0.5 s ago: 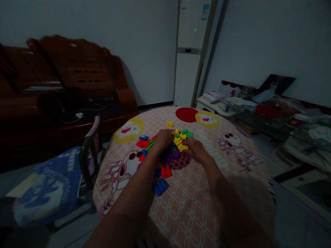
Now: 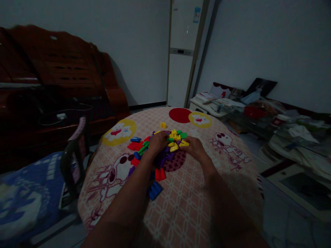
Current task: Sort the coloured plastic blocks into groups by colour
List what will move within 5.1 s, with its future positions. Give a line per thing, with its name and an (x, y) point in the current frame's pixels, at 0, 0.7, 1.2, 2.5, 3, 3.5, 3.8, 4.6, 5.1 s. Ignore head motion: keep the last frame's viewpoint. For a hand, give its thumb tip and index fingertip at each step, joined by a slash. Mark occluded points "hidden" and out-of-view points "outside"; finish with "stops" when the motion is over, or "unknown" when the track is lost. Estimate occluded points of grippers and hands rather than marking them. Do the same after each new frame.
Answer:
yellow plastic block: (184, 144) (203, 141) (200, 137) stops
yellow plastic block: hidden hidden hidden (177, 146) (205, 141) (203, 140) stops
left hand: (167, 141)/(168, 137) (166, 141)/(167, 139) (167, 141)/(168, 140) (161, 138)/(162, 135) (159, 139)/(161, 137) (156, 140)/(159, 137) (154, 140)/(156, 138) (157, 149)/(161, 142) (171, 145)/(175, 138)
right hand: (182, 147)/(183, 143) (202, 141)/(203, 142) (198, 140)/(199, 141) (177, 148)/(174, 143) (205, 143)/(206, 139) (201, 141)/(203, 141) (201, 141)/(202, 142) (200, 137)/(200, 135) (177, 143)/(176, 142)

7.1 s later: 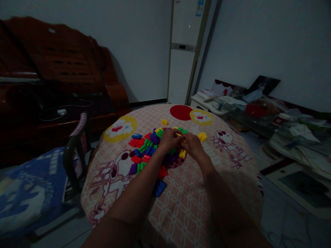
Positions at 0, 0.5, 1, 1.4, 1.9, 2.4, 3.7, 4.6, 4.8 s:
yellow plastic block: (179, 136) (212, 135) (207, 136) (207, 136) hidden hidden hidden hidden hidden
yellow plastic block: hidden (179, 135) (178, 134) (179, 135) (179, 134) (196, 135) hidden hidden hidden
yellow plastic block: hidden hidden hidden hidden hidden hidden (180, 135) (214, 134) (213, 138)
left hand: (182, 137)/(182, 135) (177, 132)/(178, 130) (174, 131)/(175, 129) (170, 134)/(173, 128) (178, 136)/(181, 133) (180, 138)/(184, 132) (175, 140)/(179, 138) (188, 137)/(190, 130) (186, 137)/(188, 132)
right hand: (182, 143)/(179, 139) (209, 137)/(211, 134) (206, 138)/(207, 136) (212, 137)/(211, 132) (194, 132)/(193, 136) (199, 135)/(200, 133) (210, 134)/(208, 134) (215, 133)/(217, 133) (216, 138)/(215, 137)

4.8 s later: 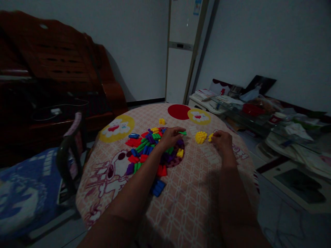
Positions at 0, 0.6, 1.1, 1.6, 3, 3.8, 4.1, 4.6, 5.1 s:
yellow plastic block: (162, 122) (162, 122) (170, 122) (196, 139) (210, 143) (209, 141) hidden hidden hidden
yellow plastic block: (174, 130) (174, 130) (174, 130) (174, 130) (174, 130) (176, 131) (177, 131) (199, 141) (202, 148)
left hand: (184, 136)/(186, 131) (156, 121)/(158, 115) (169, 125)/(171, 122) (193, 145)/(193, 140) (188, 142)/(190, 138) (177, 130)/(178, 124) (178, 137)/(176, 130) (197, 145)/(198, 136) (200, 149)/(202, 145)
right hand: (213, 138)/(213, 137) (214, 134)/(213, 132) (214, 133)/(213, 131) (201, 140)/(199, 138) (207, 146)/(213, 143) (211, 147)/(210, 138) (211, 144)/(210, 138) stops

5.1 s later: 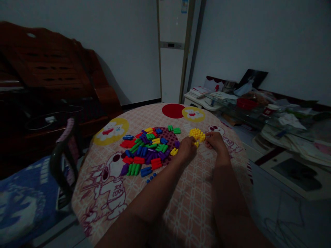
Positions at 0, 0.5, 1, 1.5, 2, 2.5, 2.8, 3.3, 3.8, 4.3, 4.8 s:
yellow plastic block: (148, 130) (148, 130) (148, 130) (159, 128) (170, 126) hidden hidden hidden hidden hidden hidden
yellow plastic block: (156, 141) (156, 141) (156, 141) (156, 141) (156, 141) (156, 141) (156, 141) (164, 138) (173, 135) (191, 136) hidden
left hand: (194, 146)/(196, 142) (191, 142)/(194, 136) (192, 143)/(193, 134) (159, 127)/(159, 123) (171, 130)/(170, 123) unknown

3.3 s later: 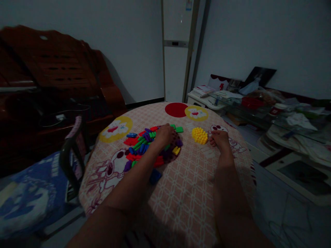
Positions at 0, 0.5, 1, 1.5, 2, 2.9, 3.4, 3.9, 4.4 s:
yellow plastic block: (166, 137) (175, 134) (193, 135) hidden hidden hidden hidden hidden hidden
yellow plastic block: (176, 150) (176, 150) (177, 150) (178, 149) (179, 149) (201, 141) hidden hidden hidden
green plastic block: hidden hidden hidden hidden hidden hidden hidden (181, 134) (221, 131)
green plastic block: hidden hidden hidden hidden hidden hidden hidden (141, 137) (185, 140)
left hand: (171, 135)/(173, 134) (173, 134)/(174, 132) (192, 136)/(191, 135) unknown
right hand: (211, 137)/(210, 132) (211, 137)/(209, 133) (210, 136)/(209, 133) (210, 136)/(209, 132) (211, 137)/(209, 132) (211, 136)/(210, 132) (178, 139)/(172, 134) (181, 138)/(180, 135) (219, 132)/(219, 132)

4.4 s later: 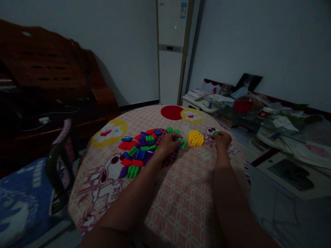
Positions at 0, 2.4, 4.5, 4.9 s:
green plastic block: (183, 143) hidden (220, 137) (220, 137)
left hand: (182, 142)/(182, 139) (161, 153)/(160, 149) (177, 144)/(176, 146) (176, 146)/(172, 149)
right hand: (214, 134)/(214, 134) (211, 129)/(209, 125) (224, 135)/(221, 135) (198, 126)/(196, 128)

